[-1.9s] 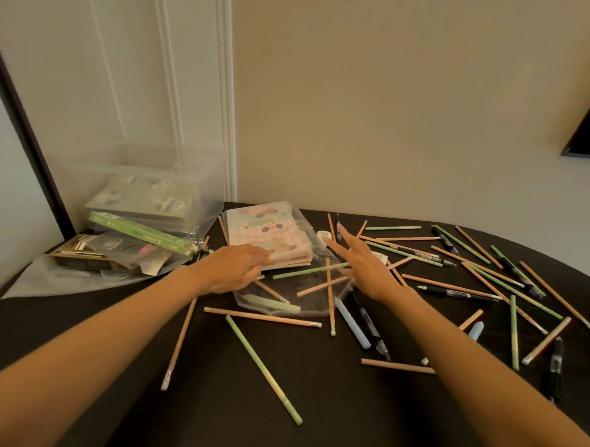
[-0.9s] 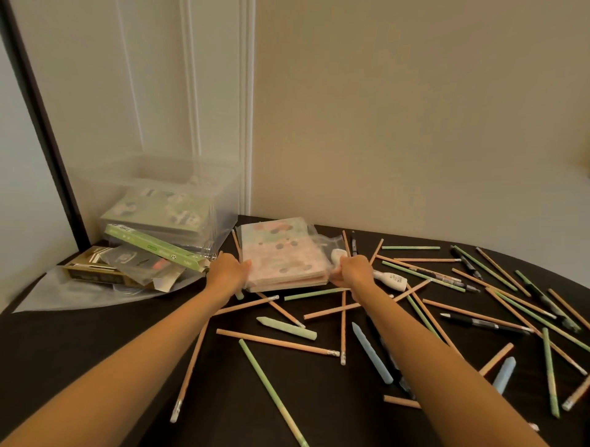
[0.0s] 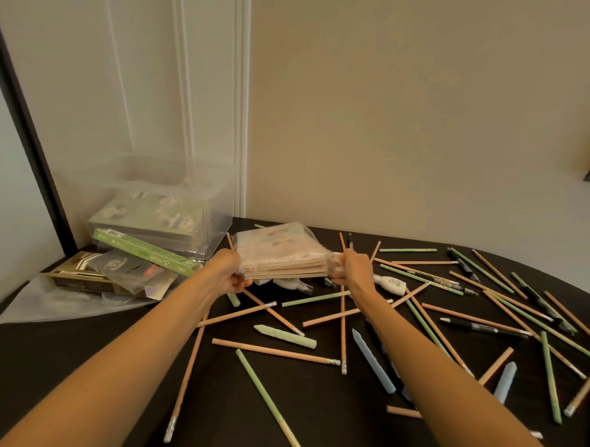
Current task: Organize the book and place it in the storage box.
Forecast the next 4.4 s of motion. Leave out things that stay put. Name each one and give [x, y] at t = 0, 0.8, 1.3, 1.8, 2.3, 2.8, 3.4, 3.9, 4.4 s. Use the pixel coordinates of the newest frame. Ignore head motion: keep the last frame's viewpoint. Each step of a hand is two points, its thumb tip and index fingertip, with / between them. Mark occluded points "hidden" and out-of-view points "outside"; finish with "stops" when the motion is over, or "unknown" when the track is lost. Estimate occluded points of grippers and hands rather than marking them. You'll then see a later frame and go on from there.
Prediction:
pastel notebooks in clear plastic bag: [281, 251] [292, 233] [304, 107] [196, 100] [169, 146] [159, 152] [150, 181] [148, 182] [151, 167]
left hand: [236, 264]/[250, 266] [264, 260]/[271, 263] [274, 155]/[276, 177] [149, 124]/[152, 133] [151, 154]/[156, 165] [164, 159]/[158, 161] [156, 213]/[162, 188] [153, 211]/[162, 189] [167, 197]/[164, 177]
right hand: [340, 257]/[333, 258] [319, 240]/[335, 239] [348, 152]/[359, 157] [246, 125]/[253, 122] [210, 160]/[211, 152] [198, 163]/[199, 161] [185, 181]/[214, 188] [188, 187]/[188, 188] [189, 170]/[202, 170]

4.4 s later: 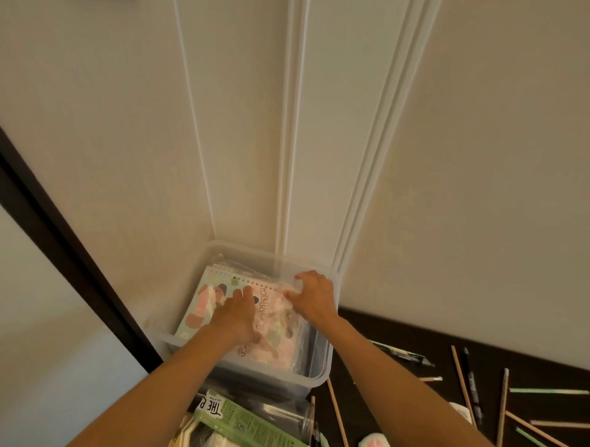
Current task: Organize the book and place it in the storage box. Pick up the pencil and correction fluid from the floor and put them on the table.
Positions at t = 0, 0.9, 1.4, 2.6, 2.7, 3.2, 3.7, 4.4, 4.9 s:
pastel notebooks in clear plastic bag: [247, 316] [276, 367] hidden hidden hidden hidden hidden hidden hidden
left hand: [262, 337]/[253, 292] [445, 398]/[427, 369] outside outside outside outside outside outside outside
right hand: [283, 287]/[294, 273] [539, 425]/[539, 392] outside outside outside outside outside outside outside

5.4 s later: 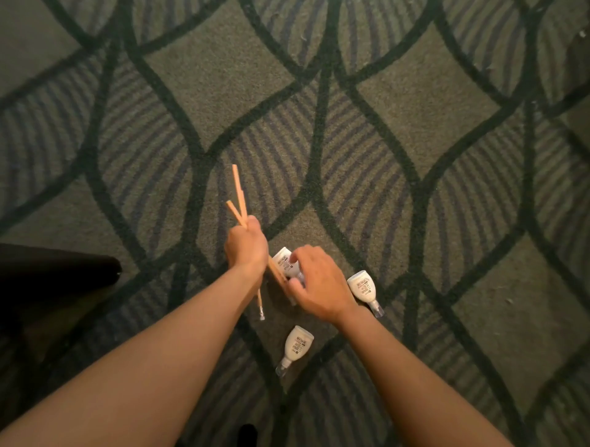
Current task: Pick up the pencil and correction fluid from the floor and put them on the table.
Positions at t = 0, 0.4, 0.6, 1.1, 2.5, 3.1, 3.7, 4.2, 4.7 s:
bunch of wooden pencils: [247, 235] [250, 265] [253, 270] [258, 267] [252, 231] hidden hidden hidden hidden
wooden pencil with eraser: [242, 219] [252, 270] [255, 275] [261, 264] [257, 224] hidden hidden hidden hidden
wooden pencil with eraser: [281, 279] [254, 284] [253, 290] [258, 272] [253, 238] hidden hidden hidden hidden
white correction fluid bottle: [287, 263] [281, 262] [273, 266] [272, 298] [278, 268] hidden hidden hidden hidden
white correction fluid bottle: [297, 345] [297, 345] [297, 345] [299, 347] [357, 249] hidden hidden hidden hidden
white correction fluid bottle: [364, 288] [364, 288] [364, 288] [364, 288] [366, 252] hidden hidden hidden hidden
left hand: [248, 214]/[256, 230] [282, 234]/[265, 246] [284, 252]/[262, 251] [277, 272]/[256, 274] [269, 228]/[257, 235] unknown
right hand: [285, 268]/[291, 263] [286, 274]/[291, 269] [281, 284]/[286, 284] [302, 325]/[313, 299] [340, 250]/[360, 247] unknown

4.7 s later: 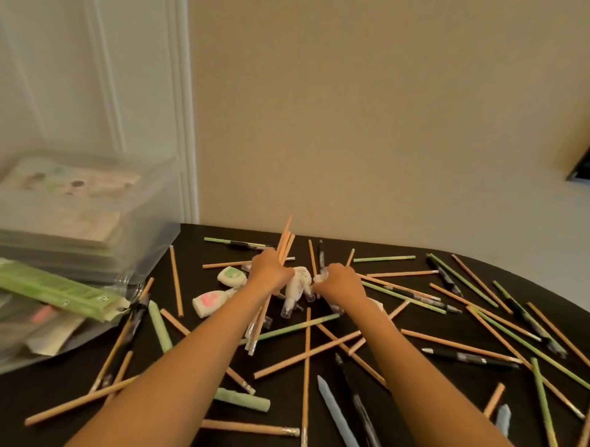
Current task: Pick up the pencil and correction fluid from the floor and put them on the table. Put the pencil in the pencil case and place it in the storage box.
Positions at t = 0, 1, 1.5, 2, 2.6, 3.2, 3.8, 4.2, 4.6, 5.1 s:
long green pencil box: [57, 289] [57, 289] [56, 279] [140, 283] [209, 318] [190, 345] [203, 343] [174, 355] [110, 367] outside
wooden pencil with eraser: [121, 373] [121, 373] [121, 373] [121, 373] [121, 373] [121, 373] [121, 373] [121, 373] [121, 373] [115, 423]
bunch of wooden pencils: [271, 281] [260, 304] stops
white correction fluid bottle: [321, 279] [324, 291] stops
white correction fluid bottle: [330, 288] [340, 311] stops
left hand: [290, 270]/[279, 258] [160, 291]/[176, 269] [102, 309]/[125, 292] [175, 321]/[188, 299] [291, 395]/[272, 366] [276, 386]/[299, 327] [265, 376]/[256, 297] [263, 359]/[252, 300] [207, 342]/[188, 307] [84, 348]/[51, 331]
right hand: [311, 285]/[322, 272] [240, 301]/[245, 277] [191, 302]/[194, 283] [220, 283]/[207, 273] [290, 335]/[274, 333] [283, 352]/[267, 346] [265, 337]/[253, 329] [262, 337]/[254, 324] [248, 384]/[245, 380] outside

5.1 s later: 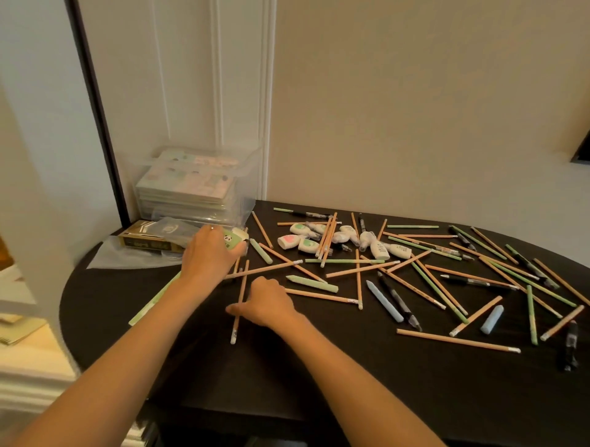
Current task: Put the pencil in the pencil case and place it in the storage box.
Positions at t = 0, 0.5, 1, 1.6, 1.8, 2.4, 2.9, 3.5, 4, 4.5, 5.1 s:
long green pencil box: [184, 278] [195, 283] [213, 288] [216, 269] [218, 259] [214, 263] [231, 250] [225, 247] [217, 248] [216, 256] [218, 250]
wooden pencil with eraser: [240, 302] [281, 258] [296, 282] [313, 254] [313, 253] [311, 243] [316, 252] [300, 241] [283, 239] [278, 237] hidden
wooden pencil with eraser: [318, 296] [299, 293] [295, 295] [302, 259] [305, 258] [305, 250] [314, 258] [299, 247] hidden hidden hidden
left hand: [244, 236]/[223, 230] [249, 245]/[230, 241] [269, 255]/[251, 246] [273, 247]/[261, 229] [277, 247]/[268, 223] [274, 244]/[261, 229] [291, 254]/[290, 228] [288, 247]/[285, 217] [283, 239]/[276, 213] [277, 238]/[264, 222] [278, 238]/[270, 209]
right hand: [228, 306]/[246, 301] [288, 275]/[291, 276] [324, 295]/[326, 293] [333, 264]/[327, 271] [334, 260]/[328, 265] [339, 251]/[333, 256] [340, 256]/[337, 267] [314, 236]/[312, 236] [288, 231]/[285, 225] [298, 259]/[275, 229] [285, 233]/[274, 228]

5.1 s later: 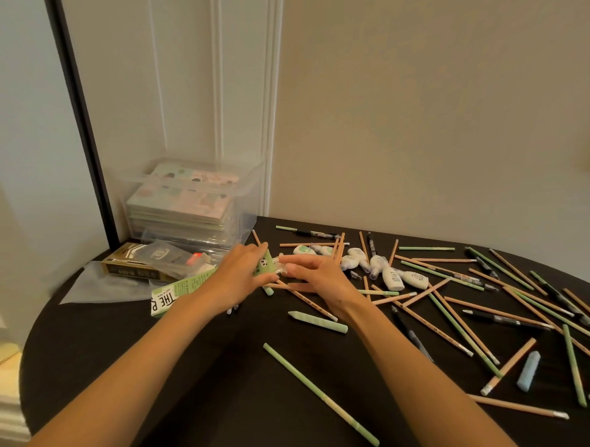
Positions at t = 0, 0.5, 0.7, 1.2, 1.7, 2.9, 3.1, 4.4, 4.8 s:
long green pencil box: [210, 284] [218, 283] [224, 294] [217, 302] [213, 302] [231, 322] [220, 334] [239, 307] [252, 302]
green gradient pencil: [321, 394] [321, 394] [321, 394] [321, 394] [321, 394] [321, 394] [329, 382] [326, 290] hidden
wooden pencil with eraser: hidden hidden hidden [295, 292] [308, 282] [321, 299] [321, 299] hidden hidden
wooden pencil with eraser: hidden hidden hidden [294, 296] [306, 288] [324, 318] [324, 318] hidden hidden
left hand: [280, 271]/[271, 236] [288, 283]/[285, 246] [292, 288]/[290, 252] [285, 301]/[290, 255] [280, 291]/[279, 253] [295, 290]/[280, 267] [286, 298]/[271, 270] [313, 301]/[312, 266] [321, 288]/[314, 259]
right hand: [288, 266]/[275, 259] [285, 280]/[280, 281] [289, 283]/[285, 285] [310, 284]/[306, 288] [336, 281]/[329, 276] [324, 364]/[335, 362] [323, 382]/[324, 376] [341, 288]/[331, 275] [343, 278]/[336, 243]

